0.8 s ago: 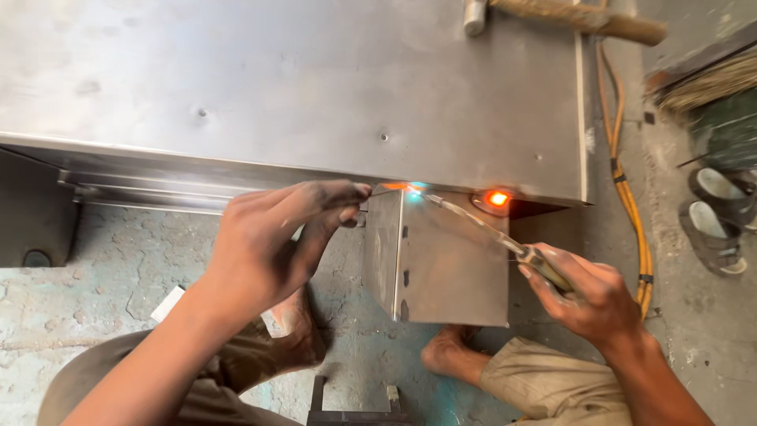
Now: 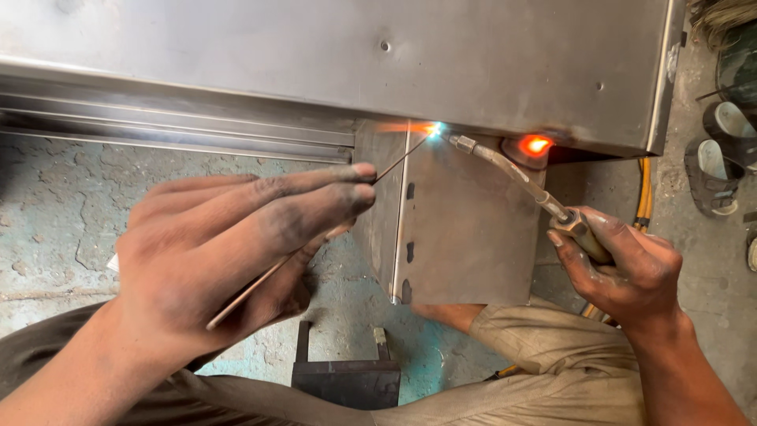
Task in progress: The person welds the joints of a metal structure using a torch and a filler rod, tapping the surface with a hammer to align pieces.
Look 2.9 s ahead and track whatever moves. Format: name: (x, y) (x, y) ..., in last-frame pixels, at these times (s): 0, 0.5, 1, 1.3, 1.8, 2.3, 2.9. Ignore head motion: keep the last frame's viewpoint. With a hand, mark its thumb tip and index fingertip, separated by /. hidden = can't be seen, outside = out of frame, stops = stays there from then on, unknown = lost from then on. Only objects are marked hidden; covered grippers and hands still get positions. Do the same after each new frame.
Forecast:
left hand: (324, 224)/(353, 188) (338, 220)/(351, 192) (319, 224)/(358, 201) (324, 226)/(364, 201) (322, 232)/(364, 203) (329, 232)/(367, 202) (357, 233)/(367, 209)

